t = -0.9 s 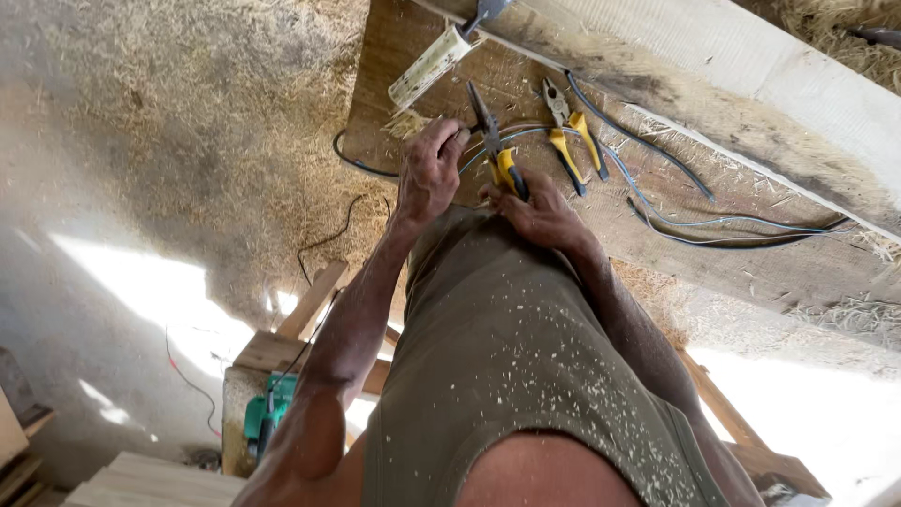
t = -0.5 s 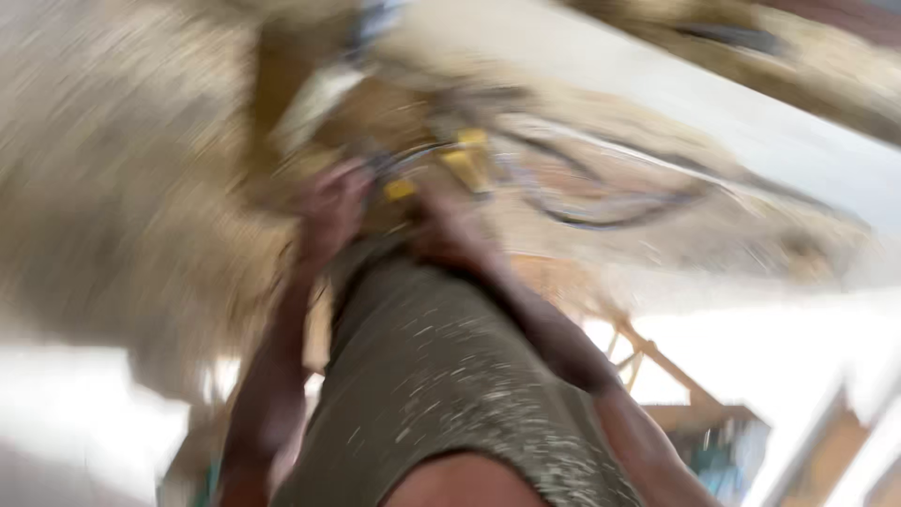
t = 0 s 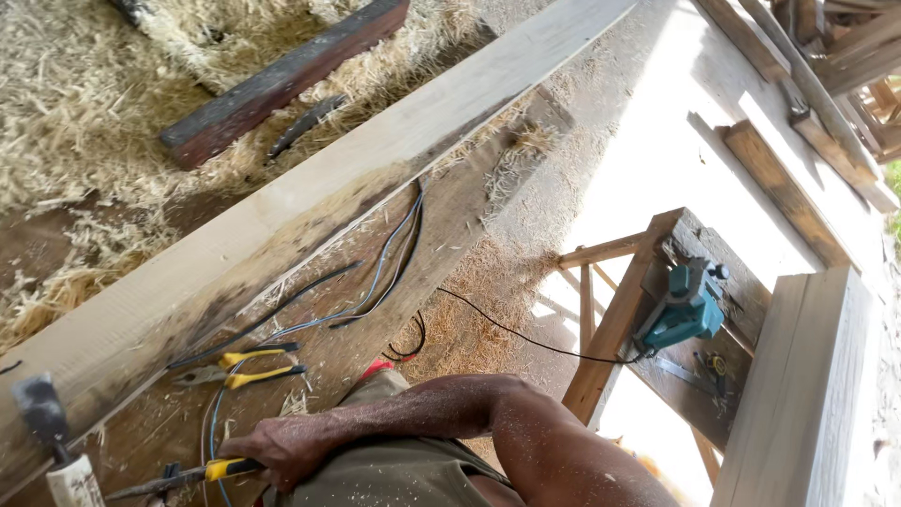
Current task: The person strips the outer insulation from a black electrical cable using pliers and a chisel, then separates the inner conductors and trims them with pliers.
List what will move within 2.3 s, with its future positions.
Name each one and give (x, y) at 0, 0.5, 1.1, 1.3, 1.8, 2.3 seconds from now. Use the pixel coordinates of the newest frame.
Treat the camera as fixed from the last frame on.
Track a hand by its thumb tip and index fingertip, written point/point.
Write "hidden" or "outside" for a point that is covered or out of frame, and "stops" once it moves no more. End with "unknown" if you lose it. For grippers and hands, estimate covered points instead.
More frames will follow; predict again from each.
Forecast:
yellow-handled long-nose pliers: (200, 473) (240, 461) (216, 469) (196, 473) (213, 341) (192, 347)
small black cable piece: (170, 475) (214, 461) (191, 467) (169, 466) (97, 482) (66, 487)
left hand: (153, 441)/(142, 439) (186, 456)/(175, 451) (169, 454)/(158, 442) (157, 448)/(146, 434) (104, 502)/(107, 480) (81, 486)/(50, 488)
right hand: (265, 484)/(235, 469) (284, 473)/(261, 458) (271, 487)/(242, 470) (257, 502)/(234, 474) (221, 378)/(229, 375) (213, 380)/(206, 374)

